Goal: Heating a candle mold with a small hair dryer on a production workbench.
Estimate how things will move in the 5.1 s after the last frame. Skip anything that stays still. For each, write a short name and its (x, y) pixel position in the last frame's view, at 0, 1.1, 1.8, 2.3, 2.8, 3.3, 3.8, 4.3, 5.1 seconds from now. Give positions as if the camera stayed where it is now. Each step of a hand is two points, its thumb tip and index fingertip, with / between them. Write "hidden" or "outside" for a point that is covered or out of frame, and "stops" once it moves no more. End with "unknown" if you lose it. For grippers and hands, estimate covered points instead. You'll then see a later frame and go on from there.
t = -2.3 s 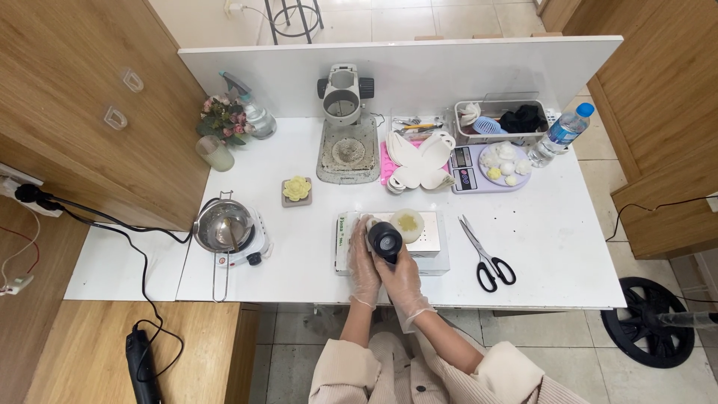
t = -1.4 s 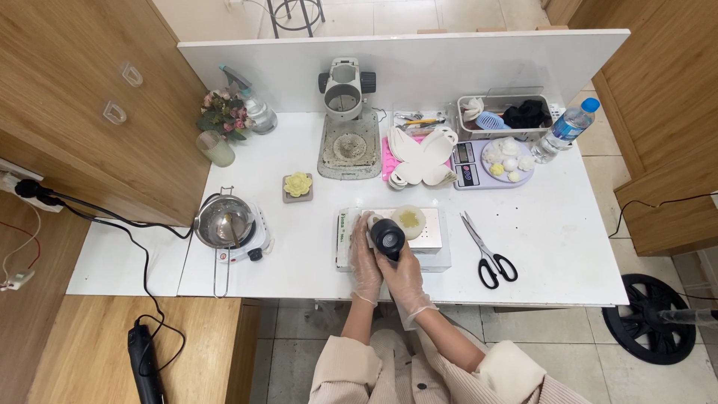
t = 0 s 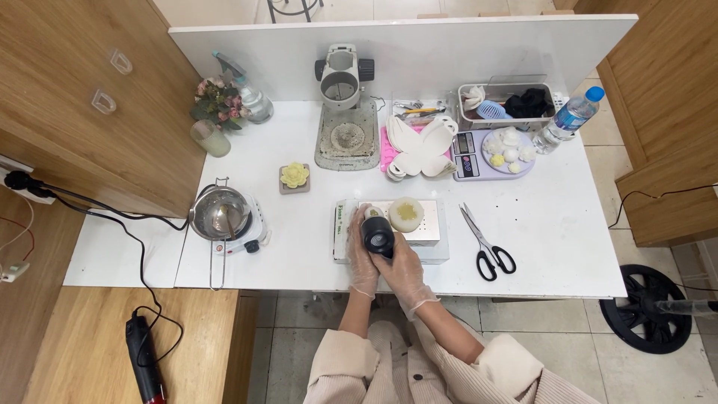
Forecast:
small black handheld dryer: (378, 239) (397, 227) (395, 230) (445, 218) (441, 224) (457, 226) (475, 202) (463, 198) (479, 162)
left hand: (374, 228)/(366, 207) (389, 233)/(365, 204) (389, 246)/(352, 212) (386, 257)/(357, 197) (384, 257)/(357, 205) (381, 257)/(356, 203) (386, 256)/(358, 201) stops
right hand: (371, 254)/(385, 237) (381, 234)/(385, 230) (382, 238)/(386, 230) (435, 226)/(433, 225) (430, 229)/(426, 236) (445, 230)/(443, 239) (456, 209)/(460, 222) (443, 221)/(452, 217) (475, 201)/(481, 176)

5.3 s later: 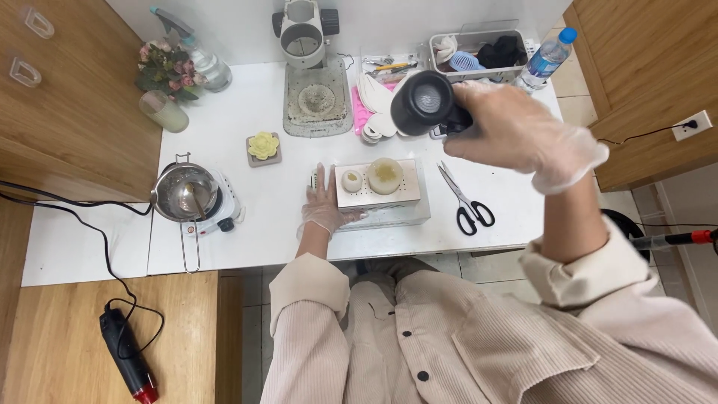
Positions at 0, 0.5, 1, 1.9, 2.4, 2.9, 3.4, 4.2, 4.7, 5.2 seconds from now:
small black handheld dryer: (429, 104) (433, 86) (435, 86) (437, 88) (439, 86) (438, 85) (433, 85) (435, 87) (430, 92) (427, 99)
right hand: (454, 136)/(448, 103) (470, 120)/(454, 81) (466, 122)/(454, 80) (468, 123)/(453, 82) (469, 122)/(460, 84) (470, 121)/(459, 76) (465, 119)/(453, 80) (466, 119)/(454, 82) (464, 120)/(454, 88) (451, 129)/(440, 91)

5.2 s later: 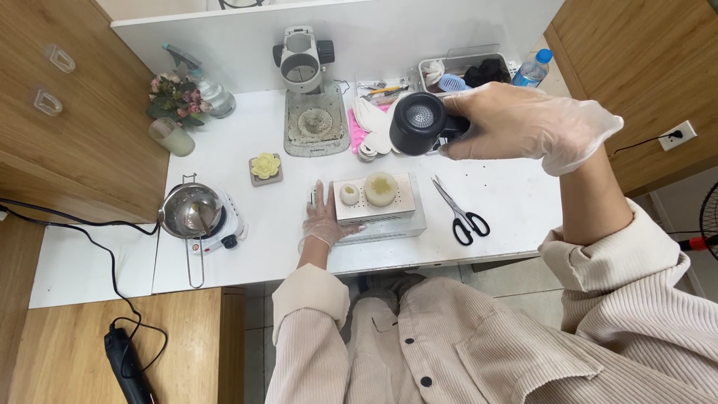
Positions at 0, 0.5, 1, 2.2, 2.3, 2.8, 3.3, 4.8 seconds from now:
small black handheld dryer: (423, 123) (418, 137) (419, 141) (429, 165) (428, 171) (426, 178) (434, 178) (431, 180)
left hand: (365, 232)/(332, 182) (365, 236)/(330, 184) (362, 237)/(330, 185) (353, 244)/(321, 194) (352, 243)/(325, 195) (352, 244)/(324, 193) (350, 243)/(318, 193) (345, 244)/(313, 196)
right hand: (447, 151)/(436, 116) (435, 162)/(436, 140) (433, 169)/(441, 158) (430, 197)/(440, 179) (427, 202)/(436, 183) (426, 208)/(439, 194) (437, 209)/(449, 196) (427, 207)/(435, 198)

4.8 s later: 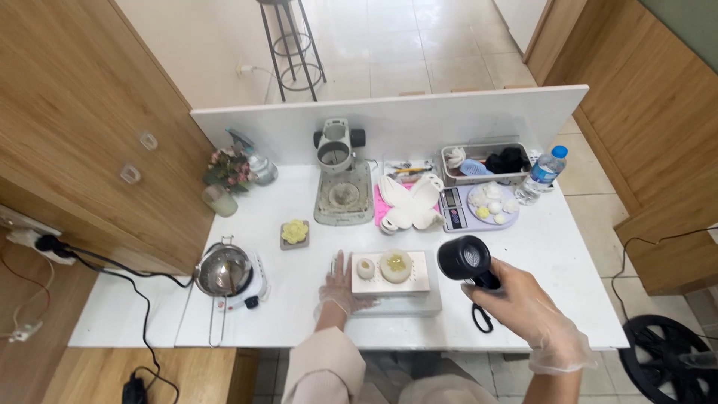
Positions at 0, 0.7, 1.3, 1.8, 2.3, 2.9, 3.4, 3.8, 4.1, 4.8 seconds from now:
small black handheld dryer: (468, 261) (460, 251) (466, 247) (470, 248) (476, 249) (480, 246) (495, 253) (504, 255) (500, 253) (481, 243)
left hand: (377, 307)/(351, 257) (377, 305)/(353, 257) (381, 302)/(353, 250) (378, 303)/(351, 250) (379, 301)/(353, 248) (381, 299)/(354, 246) (386, 298)/(361, 246) (388, 298)/(363, 246) (391, 294)/(363, 243) (394, 290)/(363, 240)
right hand: (463, 287)/(471, 278) (455, 277)/(467, 266) (460, 273)/(470, 264) (467, 276)/(474, 266) (470, 273)/(479, 262) (475, 272)/(483, 261) (492, 280)/(497, 264) (501, 282)/(505, 265) (499, 281)/(502, 262) (481, 270)/(487, 256)

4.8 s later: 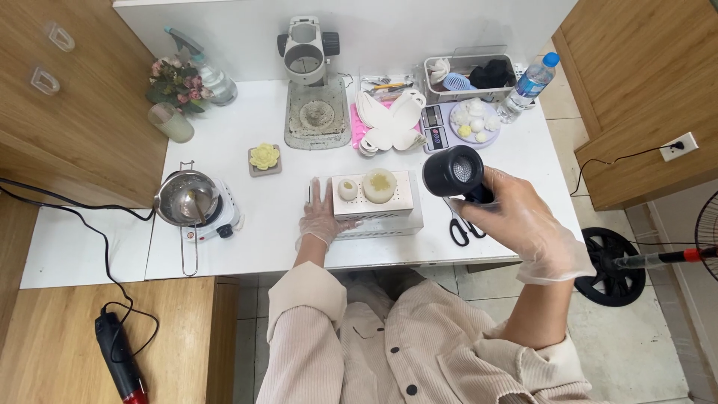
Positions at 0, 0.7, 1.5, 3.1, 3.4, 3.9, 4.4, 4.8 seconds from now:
small black handheld dryer: (457, 175) (463, 173) (463, 172) (463, 173) (464, 173) (457, 176) (477, 160) (473, 164)
left hand: (363, 229)/(328, 179) (360, 228)/(326, 179) (357, 230)/(323, 182) (445, 319)/(390, 243) (375, 223)/(365, 215) (337, 212)/(305, 194) (357, 215)/(305, 196) (369, 239)/(326, 208)
right hand: (455, 205)/(462, 189) (462, 204)/(467, 186) (463, 205)/(472, 188) (463, 204)/(465, 183) (459, 203)/(459, 190) (447, 202)/(452, 186) (461, 175)/(460, 172) (462, 174)/(451, 176)

